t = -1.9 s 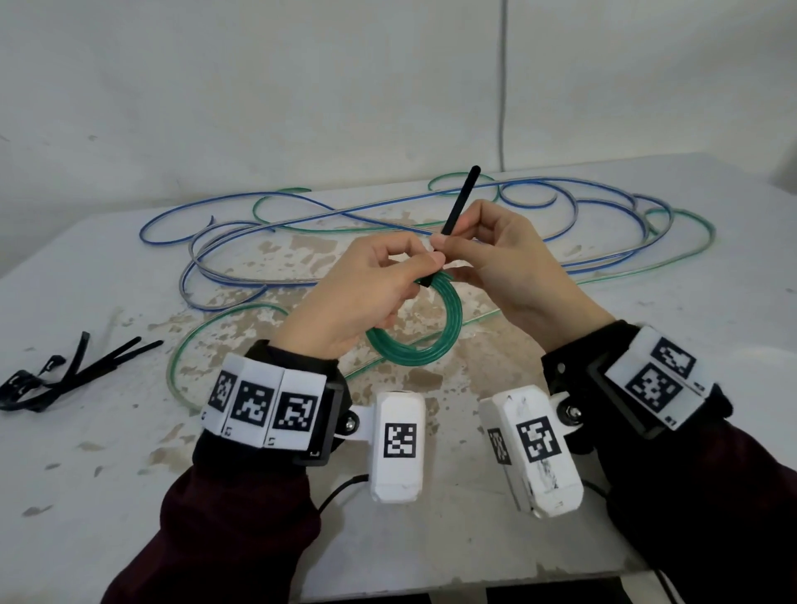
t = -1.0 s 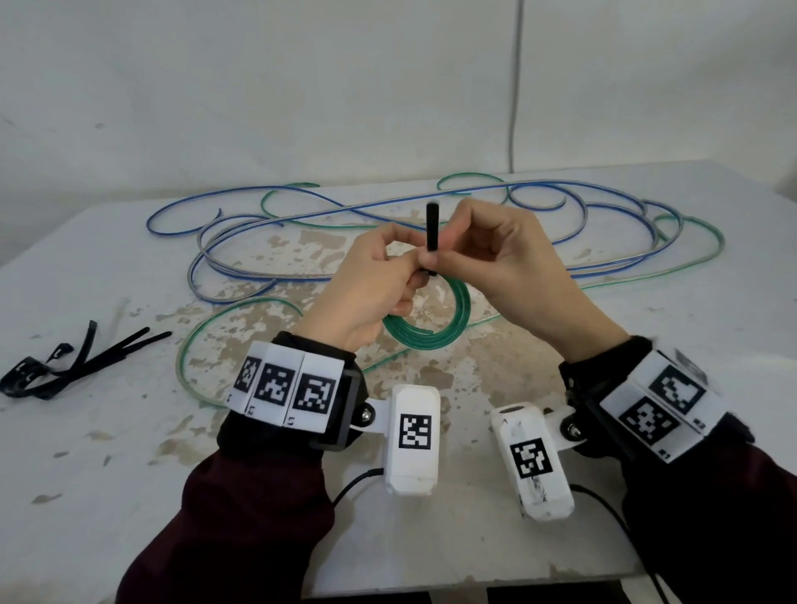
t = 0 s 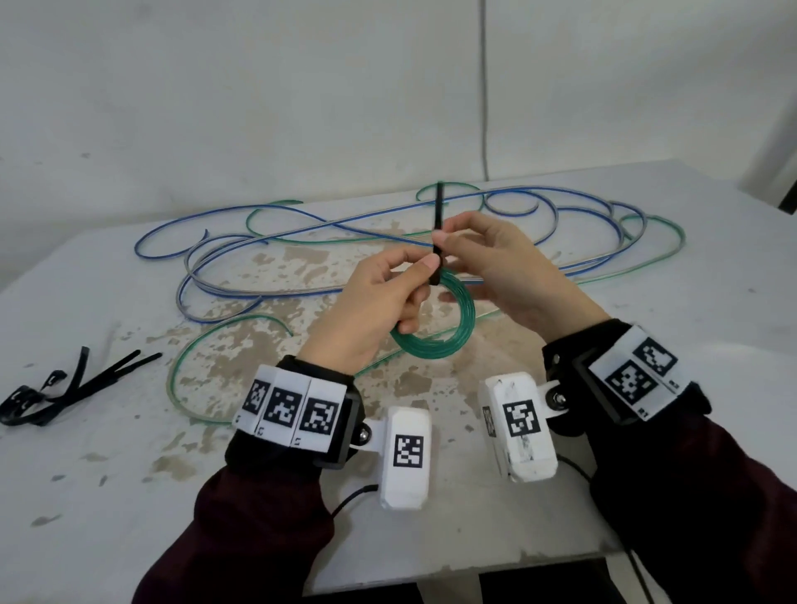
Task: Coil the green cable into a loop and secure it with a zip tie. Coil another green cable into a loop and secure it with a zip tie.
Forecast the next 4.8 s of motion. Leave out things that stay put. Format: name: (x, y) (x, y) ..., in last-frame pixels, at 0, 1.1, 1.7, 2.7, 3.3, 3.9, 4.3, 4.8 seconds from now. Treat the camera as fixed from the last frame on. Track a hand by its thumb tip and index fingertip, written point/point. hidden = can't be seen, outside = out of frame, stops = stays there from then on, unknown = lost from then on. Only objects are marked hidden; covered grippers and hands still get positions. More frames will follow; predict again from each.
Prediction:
coiled green cable: (433, 315) (750, 291) (744, 282) stops
black zip tie: (438, 227) outside outside hidden hidden hidden hidden hidden
long green cable: (380, 361) (380, 361) (380, 361) (375, 110) (437, 154) (404, 197) (390, 210) (384, 208)
left hand: (430, 257)/(441, 265) (574, 251)/(588, 256) (556, 227)/(566, 243) (274, 247)/(272, 266) (369, 223)/(374, 236) (375, 238)/(368, 249) (382, 276)/(367, 282) (324, 221)/(318, 229)
right hand: (430, 236)/(437, 239) (773, 264)/(790, 247) (623, 253)/(626, 249) (432, 106)/(428, 114) (449, 196)/(433, 215) (418, 212)/(399, 245) (405, 206)/(383, 240) (428, 214)/(410, 230)

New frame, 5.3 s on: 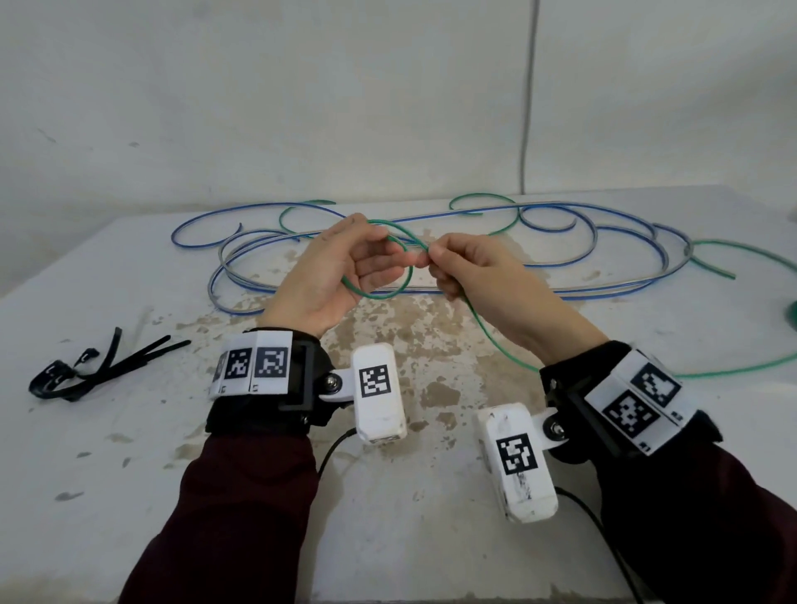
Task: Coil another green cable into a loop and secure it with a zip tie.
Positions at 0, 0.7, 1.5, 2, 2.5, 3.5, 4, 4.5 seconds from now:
long green cable: (405, 255) (438, 271) (418, 123) (412, 131) (417, 130) (410, 120) (408, 86) (421, 145)
left hand: (384, 226)/(378, 234) (420, 256)/(437, 265) (398, 95)/(413, 110) (394, 94)/(408, 123) (399, 88)/(412, 121) (381, 66)/(380, 114) (364, 36)/(390, 80) (407, 86)/(414, 135)
right hand: (432, 247)/(417, 269) (449, 225)/(452, 263) (447, 99)/(428, 129) (432, 96)/(416, 139) (437, 93)/(424, 131) (407, 143)/(397, 125) (454, 80)/(419, 106) (435, 103)/(430, 137)

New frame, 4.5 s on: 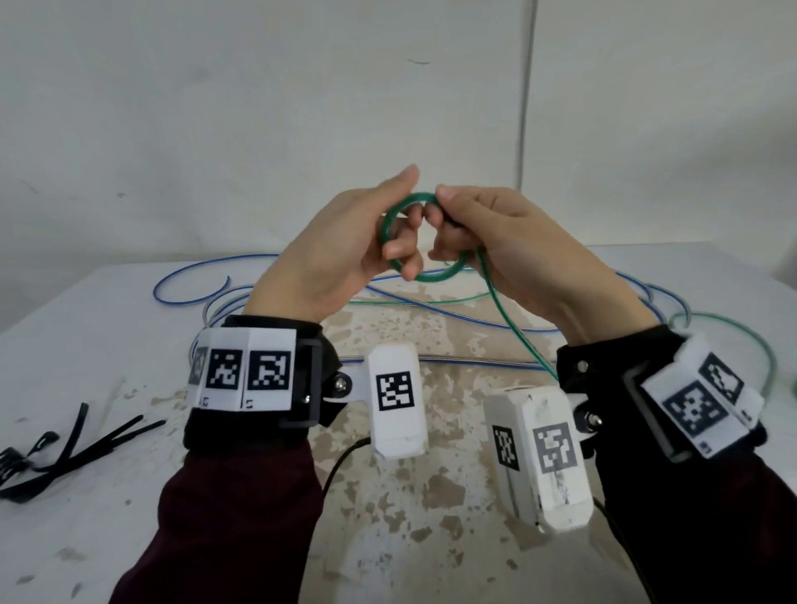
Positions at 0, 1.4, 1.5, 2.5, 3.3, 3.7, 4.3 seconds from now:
long green cable: (425, 237) (430, 244) (427, 244) (415, 208) (414, 202) (417, 196) (431, 204)
left hand: (410, 174)/(416, 223) (415, 177)/(412, 234) (413, 183)/(410, 233) (393, 164)/(404, 199) (395, 148)/(398, 196) (388, 141)/(403, 193) (411, 158)/(420, 202)
right hand: (438, 190)/(434, 227) (441, 186)/(443, 230) (439, 185)/(437, 236) (451, 175)/(430, 212) (450, 167)/(430, 206) (456, 156)/(430, 203) (464, 161)/(458, 207)

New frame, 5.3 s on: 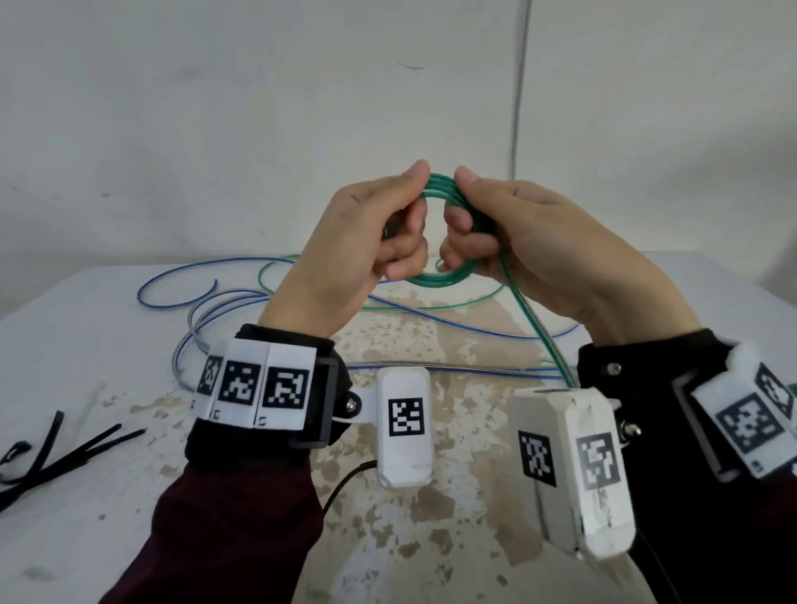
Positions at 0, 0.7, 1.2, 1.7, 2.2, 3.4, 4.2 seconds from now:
long green cable: (435, 230) (429, 219) (419, 224) (420, 212) (422, 193) (454, 241) (464, 257)
left hand: (424, 174)/(411, 238) (415, 159)/(409, 209) (402, 160)/(398, 209) (395, 155)/(397, 204) (397, 134)/(411, 192) (439, 190)/(434, 233) (444, 197)/(451, 243)
right hand: (454, 171)/(459, 229) (458, 157)/(433, 213) (448, 167)/(428, 221) (457, 167)/(426, 204) (465, 162)/(434, 195) (466, 172)/(462, 226) (461, 185)/(462, 215)

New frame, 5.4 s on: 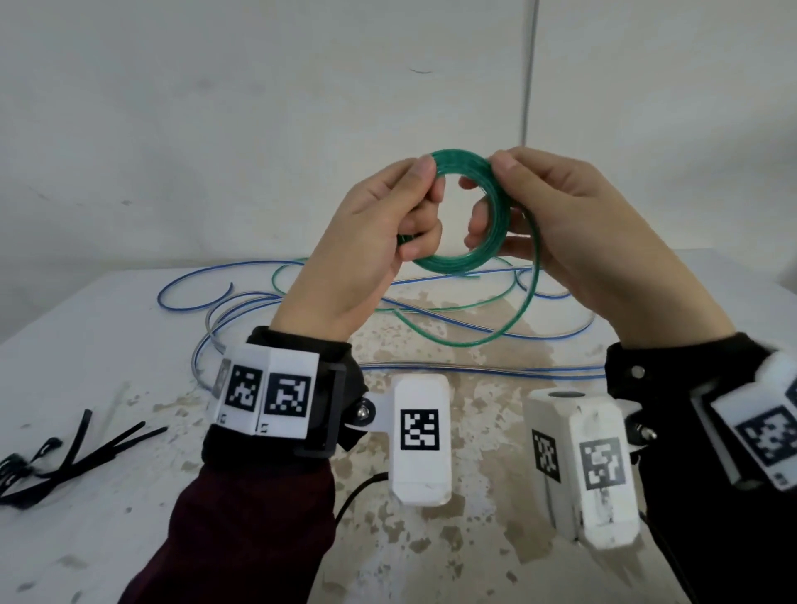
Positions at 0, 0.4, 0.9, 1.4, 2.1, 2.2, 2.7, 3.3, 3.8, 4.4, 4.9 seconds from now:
long green cable: (455, 212) (464, 260) (434, 209) (445, 241) (430, 190) (443, 193) (429, 258) (390, 209) (268, 432) (196, 477) (193, 481)
bunch of black zip ties: (67, 465) (67, 465) (67, 465) (67, 465) (67, 465) (67, 465) (67, 465) (67, 465) (67, 465) (67, 465) (103, 446)
left hand: (423, 165)/(437, 204) (454, 201)/(464, 247) (399, 158)/(420, 193) (427, 178)/(434, 226) (376, 151)/(404, 182) (394, 165)/(417, 190) (427, 190)/(431, 212) (350, 139)/(363, 164) (131, 392)/(127, 402) (35, 456)/(56, 455) (52, 452)/(53, 448)
right hand: (495, 156)/(460, 188) (474, 179)/(470, 206) (481, 169)/(447, 206) (468, 183)/(460, 202) (479, 175)/(444, 186) (488, 168)/(457, 184) (458, 208)/(443, 209) (439, 198)/(408, 230) (296, 375)/(284, 422) (232, 414)/(212, 465) (229, 414)/(211, 468)

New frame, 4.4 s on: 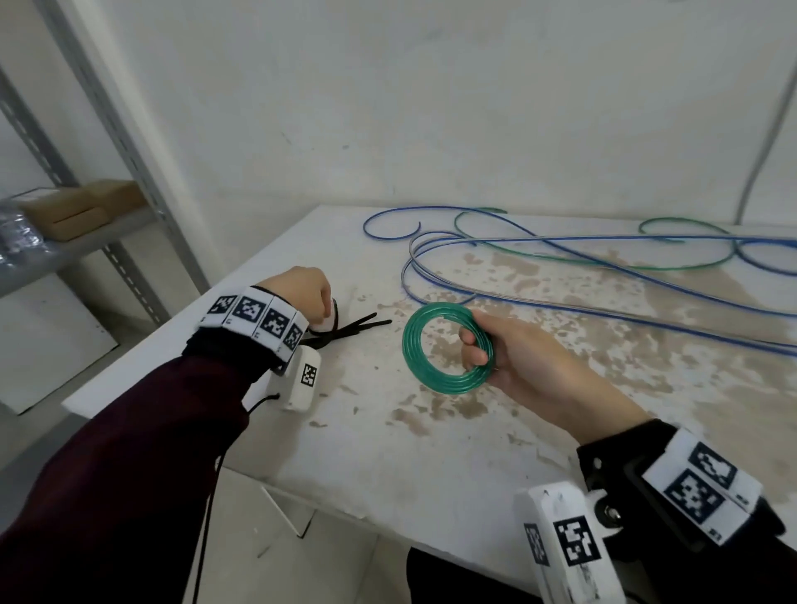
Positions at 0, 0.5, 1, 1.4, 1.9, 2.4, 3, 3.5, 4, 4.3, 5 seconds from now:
long green cable: (448, 349) (449, 349) (455, 351) (460, 350) (467, 350) (536, 333) (732, 380) (720, 391) (704, 378) (714, 361) (676, 354)
white zip tie: hidden hidden hidden (309, 297) (358, 293) (478, 286) (666, 297) (671, 341) (702, 349) (718, 342) (713, 357)
bunch of black zip ties: (334, 333) (335, 329) (333, 330) (325, 330) (274, 328) stops
left hand: (315, 318)/(326, 321) (324, 319)/(323, 316) (309, 315)/(313, 312) (301, 289)/(314, 294) (353, 280)/(357, 285) (495, 223)/(487, 237) (672, 231)/(652, 258) (667, 286)/(672, 276) (713, 316)/(710, 315) (730, 317)/(726, 313) (692, 301)/(696, 300)
right hand: (474, 309)/(467, 340) (475, 308)/(468, 341) (480, 308)/(474, 341) (484, 306)/(478, 341) (494, 304)/(488, 340) (561, 279)/(558, 329) (748, 320)/(756, 372) (733, 337)/(743, 385) (712, 325)/(730, 374) (728, 305)/(731, 357) (729, 344)/(709, 301)

